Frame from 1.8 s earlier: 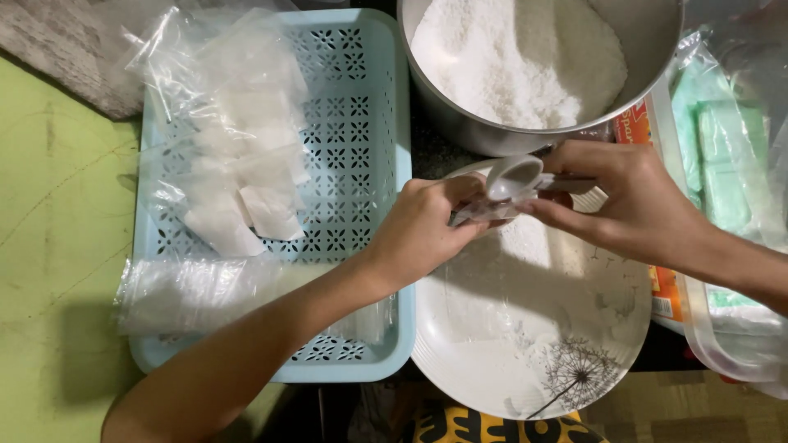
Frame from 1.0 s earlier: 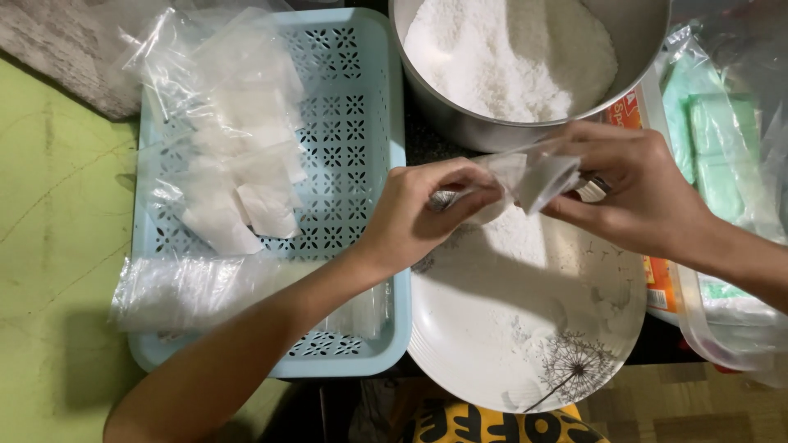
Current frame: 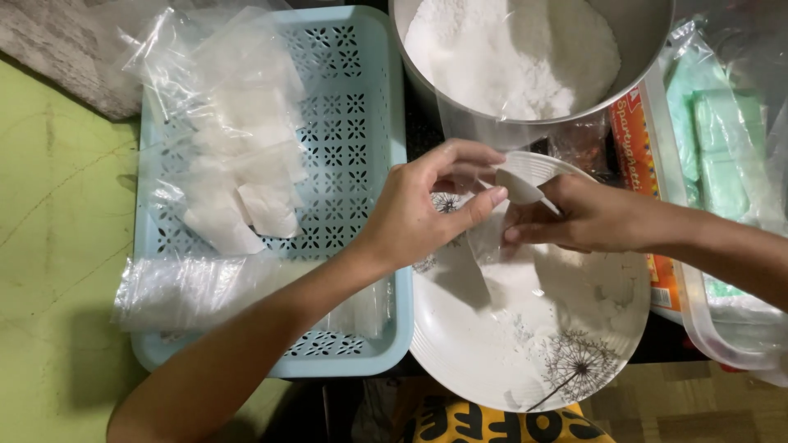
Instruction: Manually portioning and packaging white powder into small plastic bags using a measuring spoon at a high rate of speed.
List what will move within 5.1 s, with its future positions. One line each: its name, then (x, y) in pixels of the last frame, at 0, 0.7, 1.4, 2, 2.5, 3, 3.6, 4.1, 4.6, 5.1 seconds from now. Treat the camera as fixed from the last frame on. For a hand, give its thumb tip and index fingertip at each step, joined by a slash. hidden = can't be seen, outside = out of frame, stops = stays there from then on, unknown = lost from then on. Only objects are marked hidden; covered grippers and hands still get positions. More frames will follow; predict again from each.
gray measuring spoon: (532, 197) (521, 224) (572, 215) (567, 188) (499, 23) (513, 86) (563, 94) (568, 132) (532, 147) (541, 85)
small clear plastic bag: (490, 215) (499, 253) (500, 258) (503, 251) (507, 226) (503, 225) stops
left hand: (500, 197)/(500, 163) (498, 211)/(492, 207) (503, 229)/(492, 223) (502, 225)/(500, 217) (496, 205)/(498, 193) (497, 205)/(496, 188) (496, 203)/(499, 187) (499, 205)/(499, 193) (502, 202)/(495, 185) (498, 203)/(499, 183)
right hand: (515, 236)/(508, 242) (535, 247)/(540, 241) (555, 219)/(547, 201) (552, 203)/(540, 162) (517, 20)/(504, 12) (520, 93)/(514, 79) (567, 108)/(551, 90) (573, 144)/(550, 114) (551, 145)/(541, 127) (566, 87)/(548, 70)

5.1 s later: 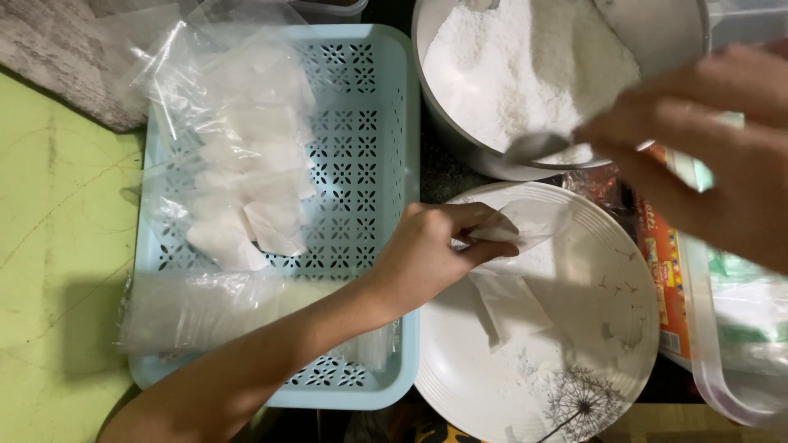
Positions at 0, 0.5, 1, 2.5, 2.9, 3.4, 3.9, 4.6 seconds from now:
gray measuring spoon: (569, 140) (507, 65) (542, 130) (590, 180) (561, 188) (565, 182) (526, 67) (555, 119)
right hand: (596, 146)/(578, 127) (544, 55)/(512, 52) (554, 136)/(545, 120) (598, 191)/(590, 161) (587, 190)/(578, 170) (589, 187)/(579, 167) (554, 61)/(532, 57) (582, 117)/(561, 114)

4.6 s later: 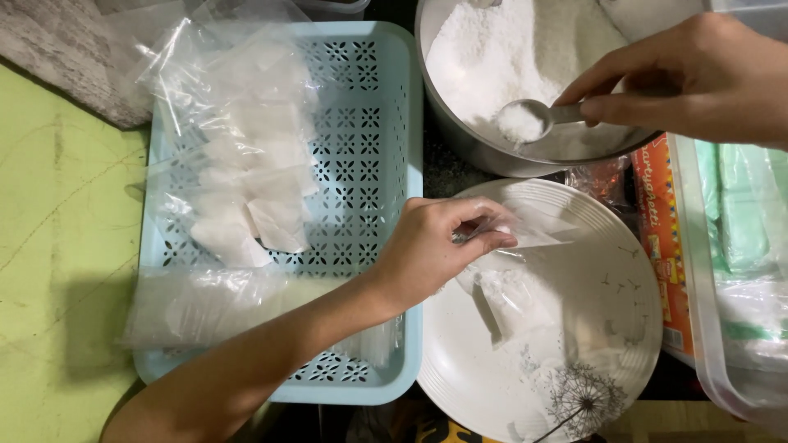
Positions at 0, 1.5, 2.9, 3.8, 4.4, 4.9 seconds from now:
gray measuring spoon: (560, 116) (558, 209) (688, 221) (679, 210) (584, 223) (579, 172)
small clear plastic bag: (517, 276) (517, 278) (538, 274) (545, 251) (524, 234) (474, 220)
left hand: (516, 240)/(513, 224) (514, 246)/(513, 222) (531, 297)/(526, 256) (527, 297)/(530, 235) (523, 290)/(496, 253) (461, 200)/(470, 187)
right hand: (587, 113)/(566, 111) (605, 209)/(570, 200) (585, 260)/(588, 250) (575, 265)/(578, 236) (575, 237)/(562, 219) (507, 227)/(512, 207)

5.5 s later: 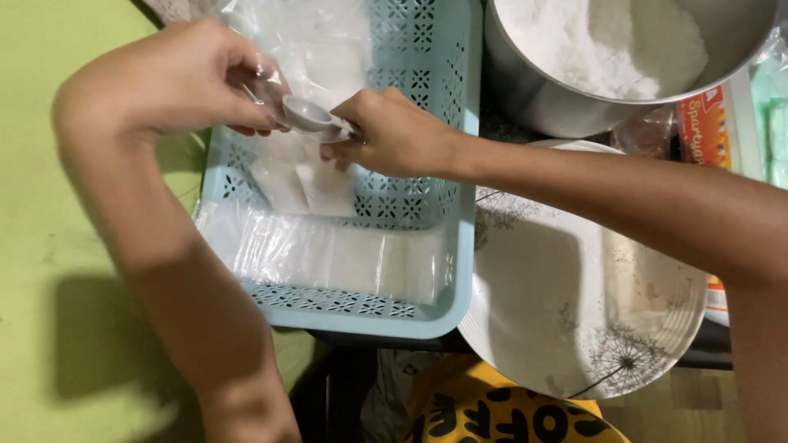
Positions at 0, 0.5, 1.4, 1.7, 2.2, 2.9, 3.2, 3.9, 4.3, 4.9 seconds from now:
gray measuring spoon: (327, 123) (416, 121) (424, 269) (426, 263) (482, 209) (583, 250) (597, 220) (638, 178) (639, 199) (649, 202)
small clear plastic bag: (308, 148) (325, 177) stops
small clear plastic bag: hidden hidden hidden hidden (423, 208) (497, 118) (532, 172) (568, 211) (569, 242) (572, 240)
left hand: (268, 124)/(278, 122) (341, 22)/(280, 64) (382, 234)/(408, 220) (385, 245)/(412, 224) (425, 238)/(427, 225) (467, 113)/(470, 109) (516, 144)/(536, 136) (578, 181)/(568, 138) (553, 187)/(572, 135) (546, 184)/(551, 174)
right hand: (323, 154)/(331, 155) (409, 158)/(409, 133) (442, 243)/(432, 251) (432, 244)/(421, 243) (479, 204)/(449, 197) (594, 240)/(580, 236) (592, 222)/(571, 202) (599, 180)/(588, 157) (589, 197)/(614, 141) (596, 195)/(595, 162)

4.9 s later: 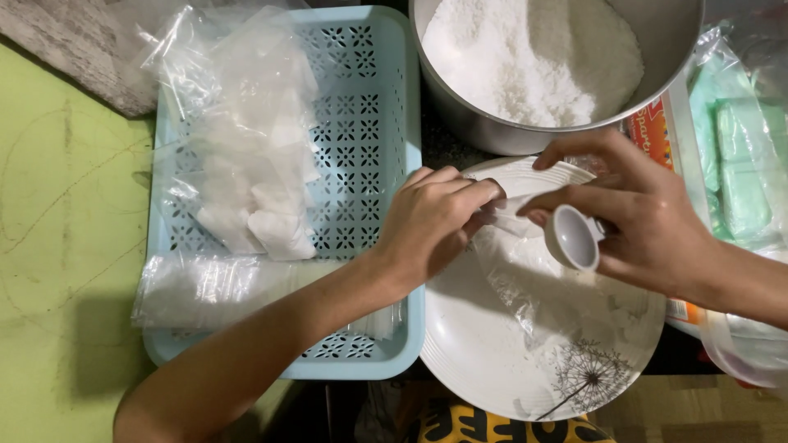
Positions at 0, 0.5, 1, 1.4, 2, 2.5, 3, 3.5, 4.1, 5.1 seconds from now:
gray measuring spoon: (584, 235) (616, 67) (520, 41) (550, 87) (601, 116) (572, 162) (559, 162) (525, 29) (540, 86) (573, 145)
small clear plastic bag: (517, 273) (521, 279) (519, 257) (519, 264) (522, 268) (528, 260) (525, 262) (525, 262) (518, 255) (521, 256)
left hand: (492, 213)/(496, 203) (496, 222)/(499, 216) (508, 207)/(495, 207) (501, 205)/(497, 202) (503, 214)/(497, 202) (501, 207)/(493, 196) (502, 208)/(496, 192) (494, 213)/(495, 195) (497, 208)/(493, 194) (510, 212)/(492, 192)
right hand: (534, 229)/(530, 196) (575, 108)/(604, 59) (542, 18)/(533, 19) (561, 86)/(556, 71) (609, 136)/(594, 110) (588, 167)/(578, 133) (593, 154)/(582, 147) (549, 19)/(550, 11) (548, 90)/(549, 74) (597, 153)/(592, 128)

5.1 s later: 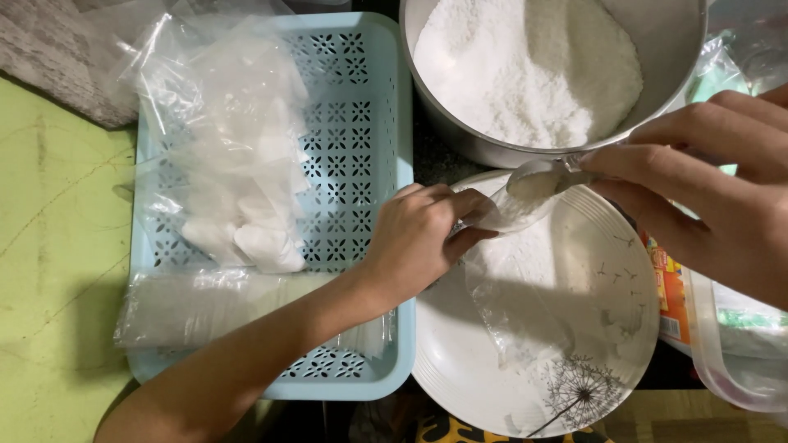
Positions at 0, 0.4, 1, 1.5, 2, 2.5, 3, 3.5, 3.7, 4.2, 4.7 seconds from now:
gray measuring spoon: (566, 174) (566, 176) (493, 47) (541, 103) (587, 140) (590, 164) (553, 189) (549, 54) (523, 43) (530, 114) (569, 115)
small clear plastic bag: (512, 281) (510, 279) (508, 277) (506, 281) (506, 280) (506, 280) (505, 280) (502, 280) stops
left hand: (502, 235)/(484, 212) (498, 230)/(487, 213) (494, 233)/(486, 206) (493, 234)/(485, 206) (491, 229)/(483, 209) (484, 228)/(468, 219) (501, 235)/(477, 211) (481, 228)/(489, 213) (480, 232)/(490, 213) (483, 231)/(490, 216) (476, 227)/(490, 215)
right hand: (591, 183)/(586, 157) (597, 162)/(576, 159) (568, 40)/(494, 40) (561, 108)/(544, 96) (604, 157)/(576, 131) (607, 182)/(581, 148) (591, 189)/(562, 176) (579, 53)/(561, 36) (554, 29)/(535, 25) (553, 112)/(535, 106) (574, 140)/(568, 118)

